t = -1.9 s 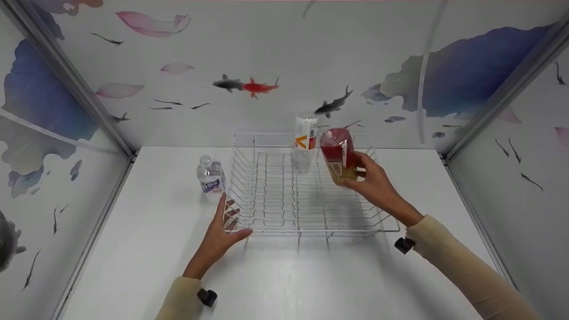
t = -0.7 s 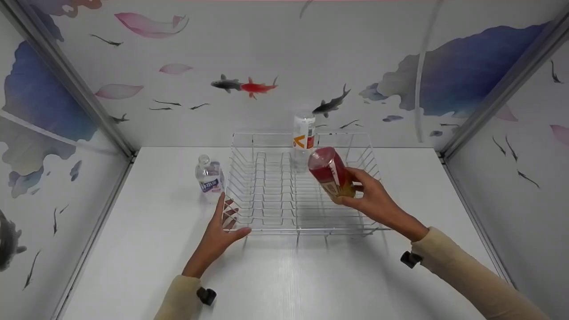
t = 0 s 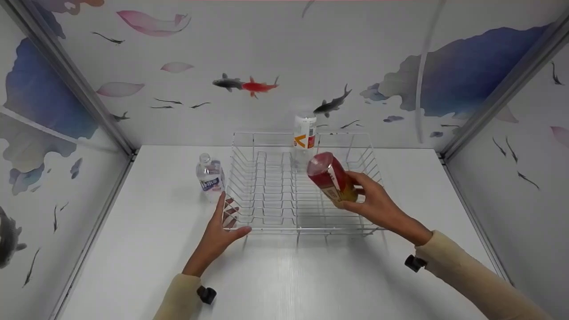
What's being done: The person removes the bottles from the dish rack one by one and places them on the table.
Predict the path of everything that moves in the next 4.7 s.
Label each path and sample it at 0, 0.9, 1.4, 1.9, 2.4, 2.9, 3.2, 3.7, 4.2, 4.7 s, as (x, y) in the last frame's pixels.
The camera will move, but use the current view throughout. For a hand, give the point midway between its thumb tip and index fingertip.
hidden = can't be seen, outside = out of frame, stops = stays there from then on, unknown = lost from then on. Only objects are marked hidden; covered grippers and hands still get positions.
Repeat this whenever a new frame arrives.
plastic bottle with red and gold label: (333, 180) (334, 186) (332, 190) (331, 193) (330, 199) (327, 203) (325, 204) (319, 208) (316, 213) (312, 217)
left hand: (243, 208) (244, 210) (244, 212) (250, 213) (263, 215) (275, 215) (278, 214) (282, 212) (289, 211) (298, 214)
right hand: (341, 189) (346, 196) (345, 198) (344, 201) (343, 207) (340, 208) (339, 208) (331, 211) (330, 216) (326, 219)

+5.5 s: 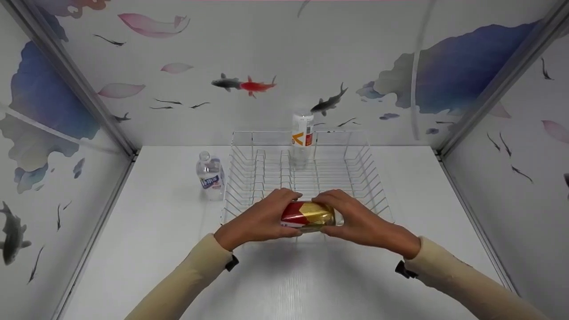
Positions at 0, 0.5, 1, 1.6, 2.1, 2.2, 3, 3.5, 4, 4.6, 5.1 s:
plastic bottle with red and gold label: (303, 215) (300, 216) (296, 216) (289, 212) (274, 205) (271, 205) (244, 201) (230, 200) (215, 199) (194, 202) (187, 204)
left hand: (307, 217) (308, 217) (307, 221) (293, 216) (277, 212) (273, 211) (251, 208) (238, 206) (223, 206) (201, 203) (194, 205)
right hand: (319, 218) (314, 220) (312, 220) (318, 203) (324, 198) (324, 197) (331, 185) (332, 178) (335, 172) (337, 166) (337, 164)

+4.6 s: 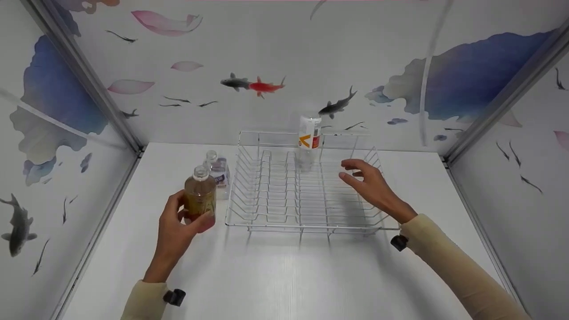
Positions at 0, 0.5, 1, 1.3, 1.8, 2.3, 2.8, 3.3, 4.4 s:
plastic bottle with red and gold label: (200, 201) (193, 203) (190, 201) (189, 199) stops
left hand: (207, 202) (199, 204) (196, 202) (194, 201) (191, 200) (189, 200) (189, 201) (188, 217) (231, 218)
right hand: (344, 170) (344, 167) (344, 164) (345, 162) (343, 161) (343, 160) stops

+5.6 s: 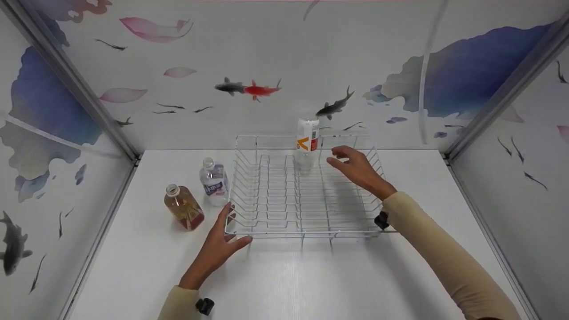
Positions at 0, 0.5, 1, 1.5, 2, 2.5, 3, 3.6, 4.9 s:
clear bottle with white and orange label: (307, 144) (307, 144) (307, 144) (307, 144) (307, 144) (307, 144) (307, 144) (320, 142) (334, 149)
right hand: (333, 156) (329, 154) (325, 157) (318, 158) (318, 155) (316, 154) (311, 154) (321, 153) (338, 162)

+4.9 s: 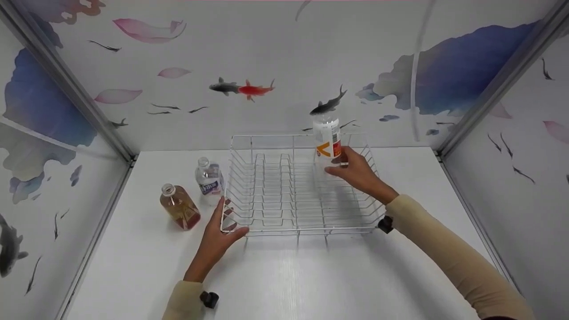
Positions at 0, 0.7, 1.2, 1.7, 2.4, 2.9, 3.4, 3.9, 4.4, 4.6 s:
clear bottle with white and orange label: (327, 147) (332, 155) (336, 156) (332, 164) (329, 174) (326, 179) (325, 182) (323, 187) (323, 192) (322, 193)
right hand: (331, 160) (337, 170) (340, 172) (339, 179) (335, 189) (334, 194) (334, 199) (333, 203) (334, 209) (334, 209)

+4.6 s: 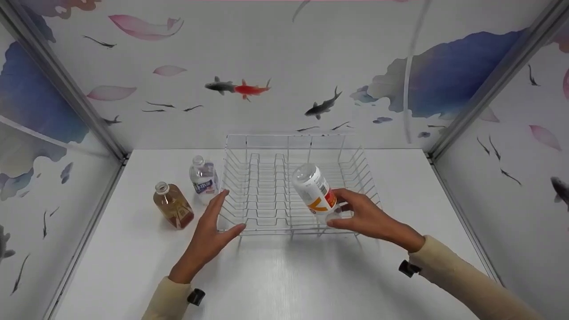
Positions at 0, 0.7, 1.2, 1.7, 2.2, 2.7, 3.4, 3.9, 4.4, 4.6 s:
clear bottle with white and orange label: (317, 193) (311, 202) (304, 214) (301, 230) (300, 240) (300, 243) (296, 243) (293, 243) (289, 245) (284, 244)
left hand: (242, 208) (256, 216) (264, 221) (270, 225) (281, 231) (294, 236) (308, 242) (306, 242) (301, 243) (294, 243)
right hand: (327, 209) (324, 217) (324, 223) (325, 228) (321, 231) (316, 230) (303, 229) (300, 230) (301, 229) (306, 227)

